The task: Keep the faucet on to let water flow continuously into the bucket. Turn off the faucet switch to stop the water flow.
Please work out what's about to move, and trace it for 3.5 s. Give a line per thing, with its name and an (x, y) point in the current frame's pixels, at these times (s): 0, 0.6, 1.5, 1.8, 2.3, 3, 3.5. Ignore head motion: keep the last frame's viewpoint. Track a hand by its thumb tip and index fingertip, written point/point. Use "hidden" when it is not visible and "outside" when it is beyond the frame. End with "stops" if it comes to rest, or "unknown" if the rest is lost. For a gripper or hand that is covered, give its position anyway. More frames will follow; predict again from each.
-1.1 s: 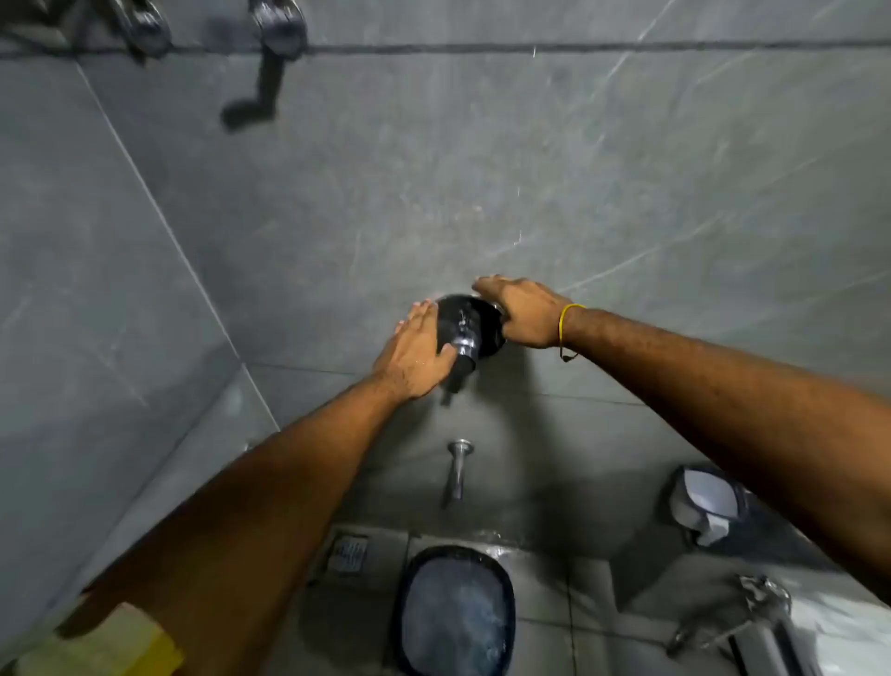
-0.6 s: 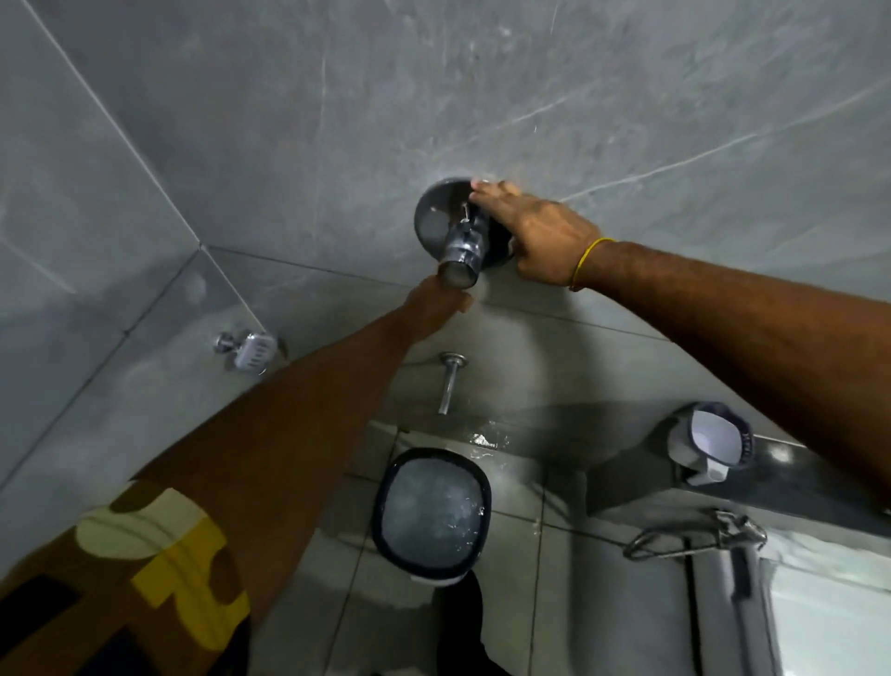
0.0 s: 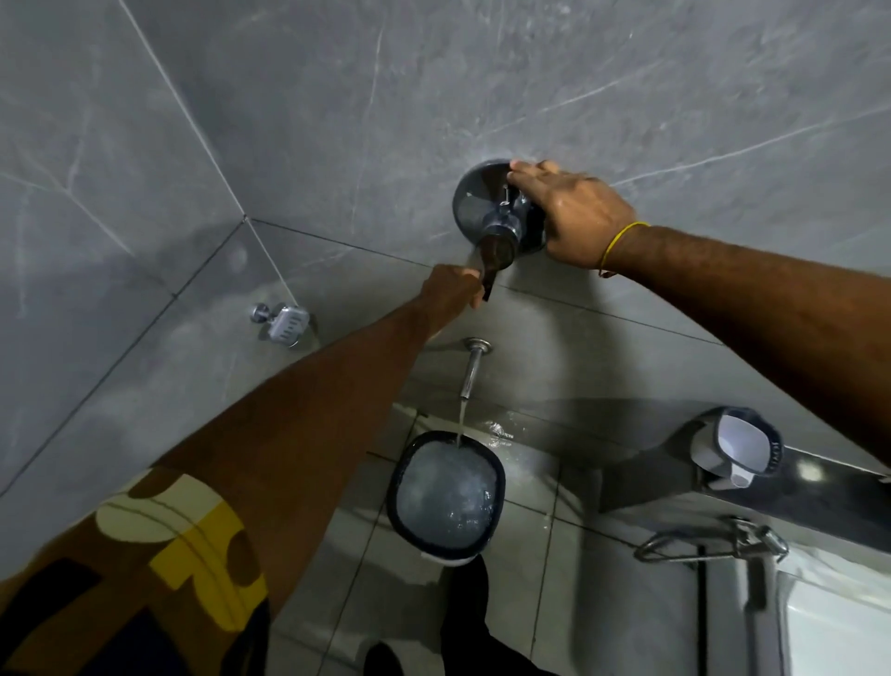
left hand: (474, 297)/(476, 302) (480, 301)/(481, 307) (479, 316)/(475, 306) (479, 323)/(474, 302) (483, 325)/(475, 280) (476, 323)/(474, 277) (481, 320)/(480, 281)
right hand: (544, 236)/(517, 177) (523, 239)/(511, 182) (525, 237)/(511, 177) (522, 226)/(519, 174) (528, 206)/(531, 201) (519, 195)/(514, 184) (523, 198)/(522, 190)

